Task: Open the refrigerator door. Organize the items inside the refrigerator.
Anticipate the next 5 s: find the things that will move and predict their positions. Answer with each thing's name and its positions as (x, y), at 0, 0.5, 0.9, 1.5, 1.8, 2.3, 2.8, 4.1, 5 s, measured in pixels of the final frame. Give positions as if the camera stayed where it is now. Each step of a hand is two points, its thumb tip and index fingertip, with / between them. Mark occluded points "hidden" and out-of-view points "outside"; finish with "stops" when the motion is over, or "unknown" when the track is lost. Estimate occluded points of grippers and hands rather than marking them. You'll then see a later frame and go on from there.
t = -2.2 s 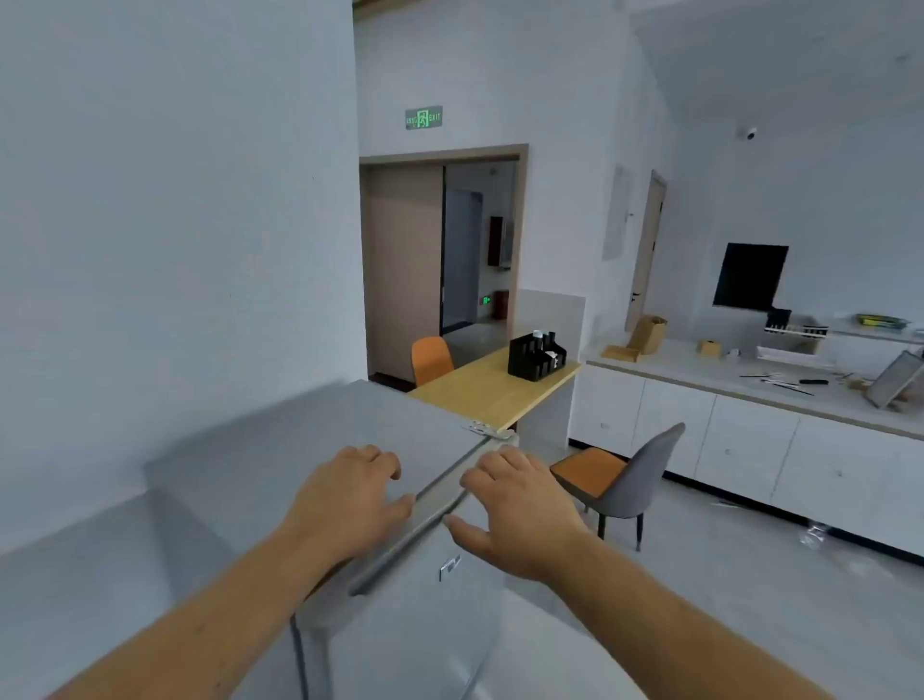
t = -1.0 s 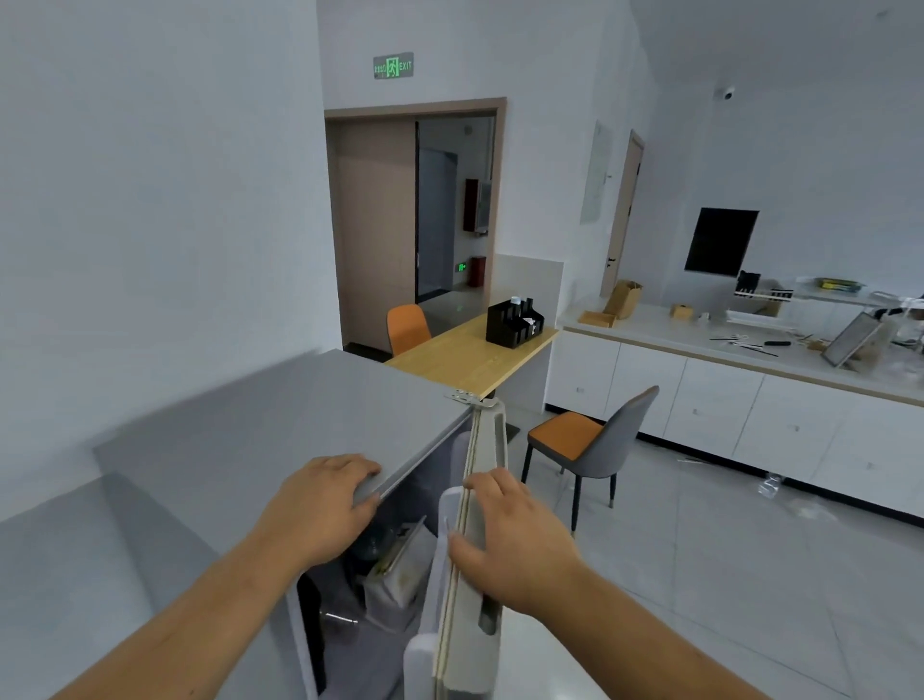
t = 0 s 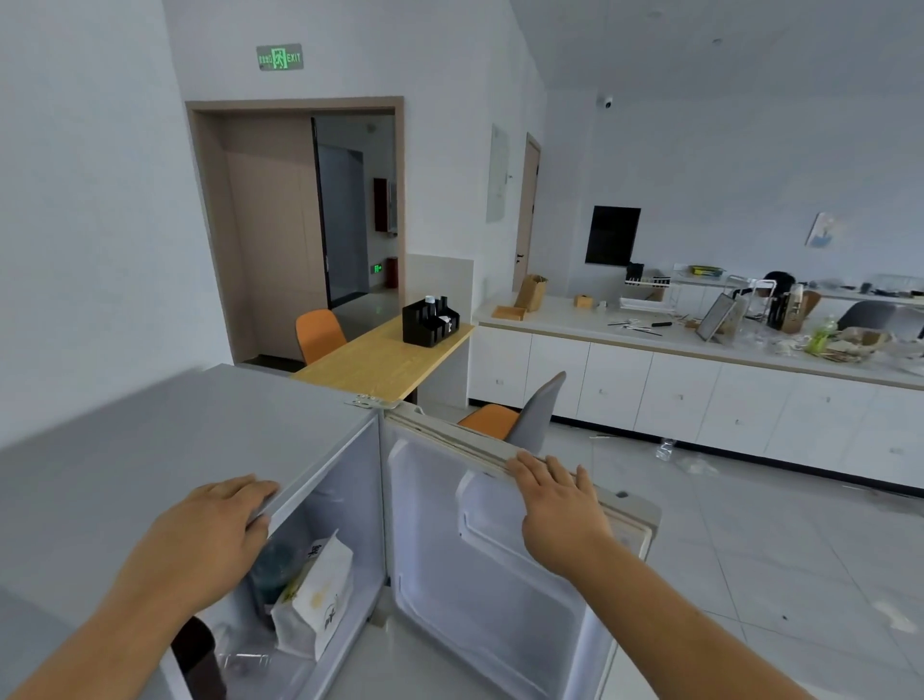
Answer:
gray mini refrigerator door: (502, 556) (509, 549) (519, 521) stops
white and yellow milk carton: (313, 598) (313, 598) (313, 598) (324, 585) (321, 581) (318, 582) (327, 559) (315, 557) (324, 542)
left hand: (262, 512)/(271, 478) (258, 517)/(266, 488) (297, 553)/(296, 551) (329, 608)/(300, 588) (316, 605)/(277, 595) (326, 609)/(295, 603) (353, 575)/(343, 569) (274, 569)/(276, 561) (310, 648)/(312, 647)
right hand: (543, 508)/(514, 453) (548, 500)/(527, 437) (507, 513)/(496, 475) (347, 601)/(354, 588) (320, 574)/(336, 574) (299, 564)/(315, 571) (344, 544)/(335, 532) (315, 540)/(301, 534) (336, 622)/(332, 618)

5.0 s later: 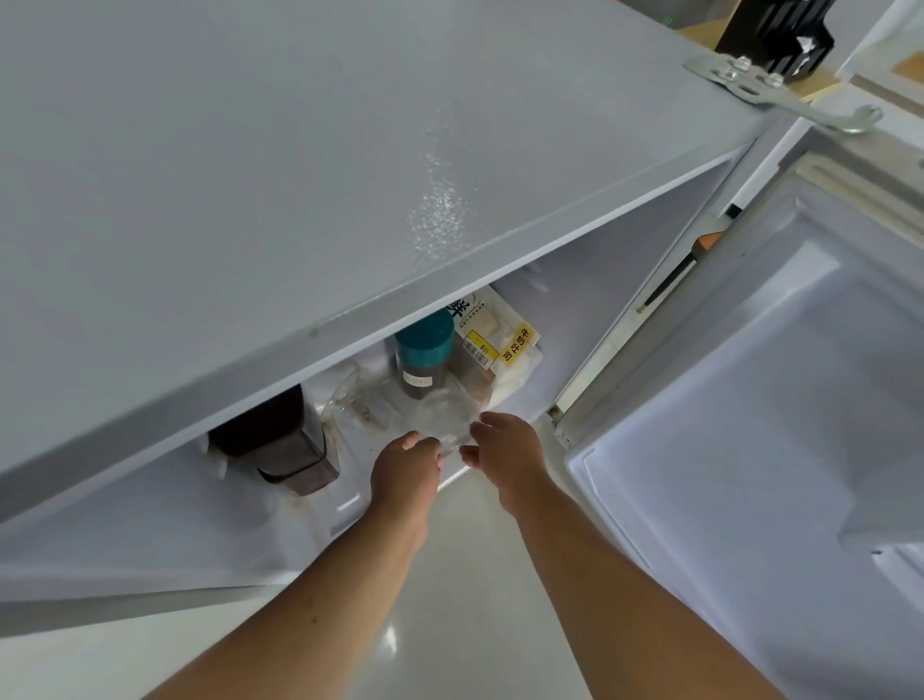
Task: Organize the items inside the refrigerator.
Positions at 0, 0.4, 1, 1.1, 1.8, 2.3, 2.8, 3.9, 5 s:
dark brown lidded container: (279, 440) (279, 440) (279, 440) (279, 440) (279, 440) (279, 440) (245, 442) (262, 455) (262, 455)
transparent plastic cup: (361, 404) (361, 404) (371, 415) (396, 416) (435, 409) (372, 431) hidden hidden (449, 400)
left hand: (433, 451)/(437, 447) (401, 409)/(387, 446) (401, 421)/(394, 445) (415, 433)/(419, 446) (428, 428)/(435, 424) (375, 441)/(382, 433) (260, 428)/(321, 446) (384, 425)/(404, 437) (396, 477)/(354, 434)
right hand: (473, 436)/(470, 431) (483, 443)/(483, 421) (426, 417)/(439, 401) (415, 413)/(436, 399) (439, 431)/(458, 376) (387, 435)/(399, 369) (282, 376)/(303, 382) (392, 397)/(397, 402) (390, 463)/(355, 414)

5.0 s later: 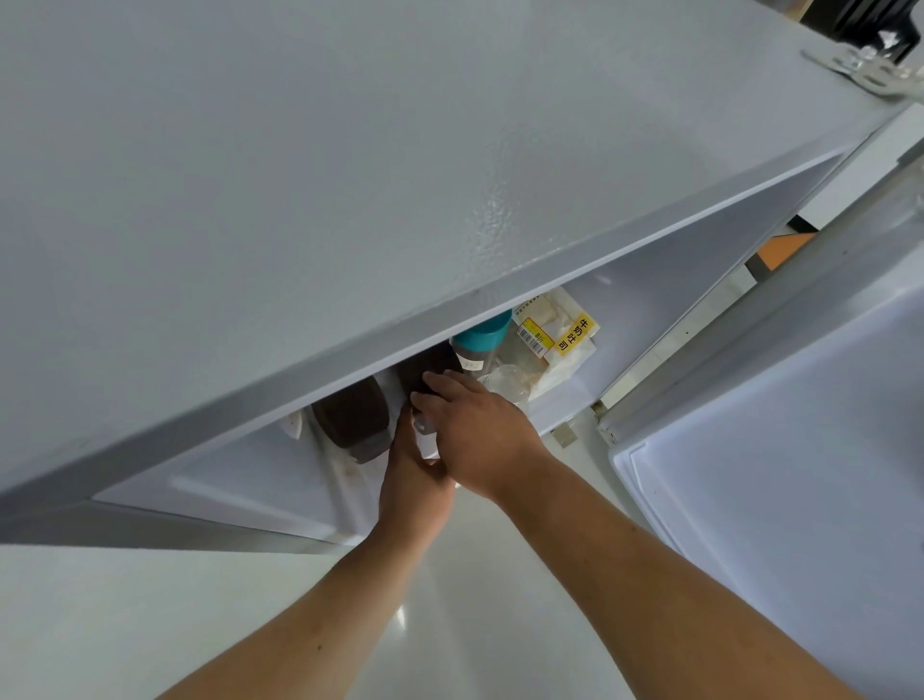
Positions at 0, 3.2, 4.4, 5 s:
transparent plastic cup: (505, 385) (505, 385) (506, 401) (513, 407)
left hand: (446, 456)/(406, 411) (400, 465)/(395, 455) (510, 451)/(486, 394) (522, 438)/(514, 366)
right hand: (444, 441)/(413, 391) (452, 431)/(449, 402) (536, 450)/(559, 397) (552, 485)/(574, 430)

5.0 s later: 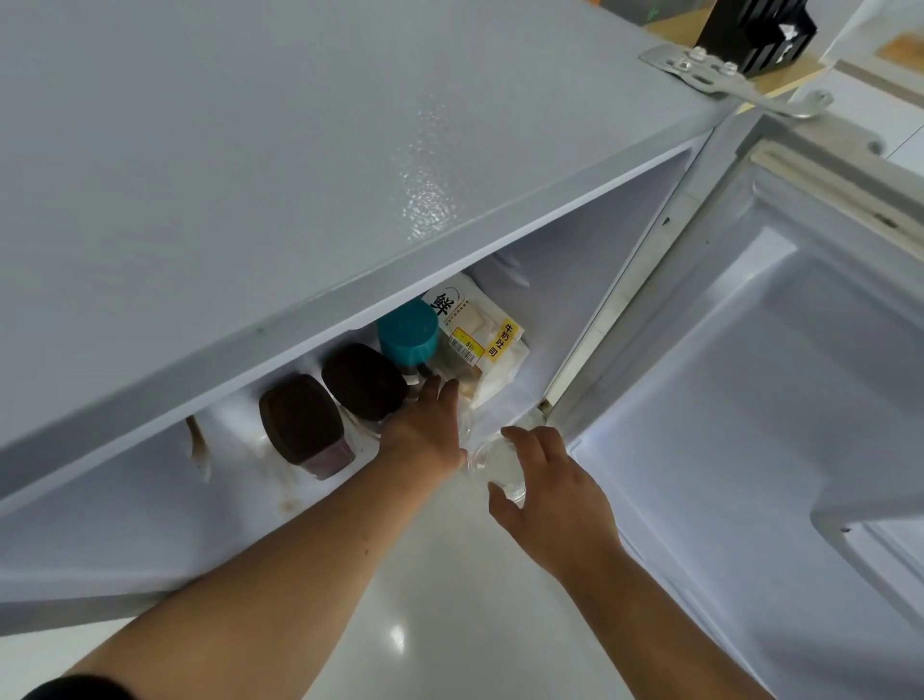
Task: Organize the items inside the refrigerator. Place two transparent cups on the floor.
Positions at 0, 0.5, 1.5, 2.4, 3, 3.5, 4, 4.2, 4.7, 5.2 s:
transparent plastic cup: (448, 419) (444, 418) (436, 421) (476, 520) outside outside outside outside outside (106, 684)
transparent plastic cup: (500, 465) (490, 462) (499, 475) (571, 529) outside outside outside outside outside (220, 670)
left hand: (465, 448)/(451, 376) (445, 450)/(426, 404) (445, 458)/(452, 405) (484, 552)/(483, 469) outside/(610, 632) outside outside outside outside/(266, 640) outside/(185, 594)
right hand: (491, 492)/(508, 435) (480, 490)/(497, 432) (495, 507)/(512, 448) (554, 550)/(581, 490) outside outside outside outside outside/(338, 672) outside/(224, 621)

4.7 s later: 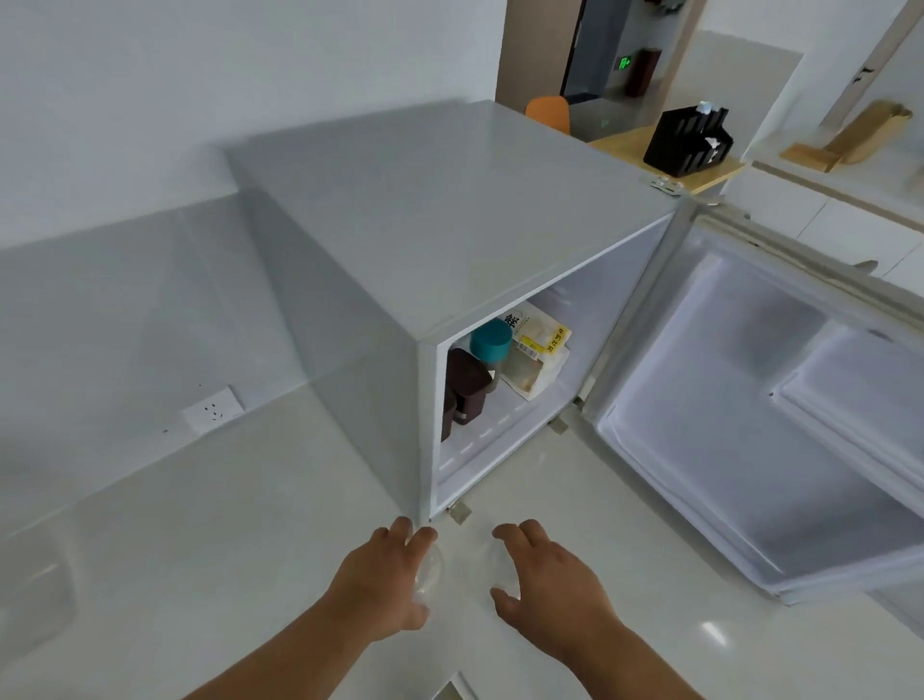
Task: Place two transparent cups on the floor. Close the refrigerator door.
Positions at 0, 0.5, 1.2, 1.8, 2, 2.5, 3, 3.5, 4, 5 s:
gray mini refrigerator door: (765, 404) (765, 404) (765, 404) (765, 404) (765, 404) (765, 404) (765, 404) (765, 404) (749, 439) (621, 419)
transparent plastic cup: (423, 567) (342, 548) (332, 549) (328, 555) (329, 551) (321, 557) hidden hidden hidden hidden
transparent plastic cup: (502, 566) (406, 546) (384, 547) (383, 551) (385, 551) hidden hidden hidden hidden hidden
left hand: (428, 608)/(429, 532) (349, 586)/(356, 517) (339, 587)/(346, 519) (337, 591)/(346, 523) (352, 581)/(349, 519) (461, 549)/(450, 517) (631, 455)/(610, 396) (660, 281)/(634, 219) (590, 241)/(583, 220) (591, 235)/(583, 221)
right hand: (489, 585)/(494, 527) (400, 567)/(402, 518) (379, 567)/(384, 521) (379, 571)/(386, 525) (384, 573)/(396, 524) (509, 534)/(523, 485) (666, 449)/(677, 394) (885, 324)/(921, 262) outside (755, 344)/(719, 352)

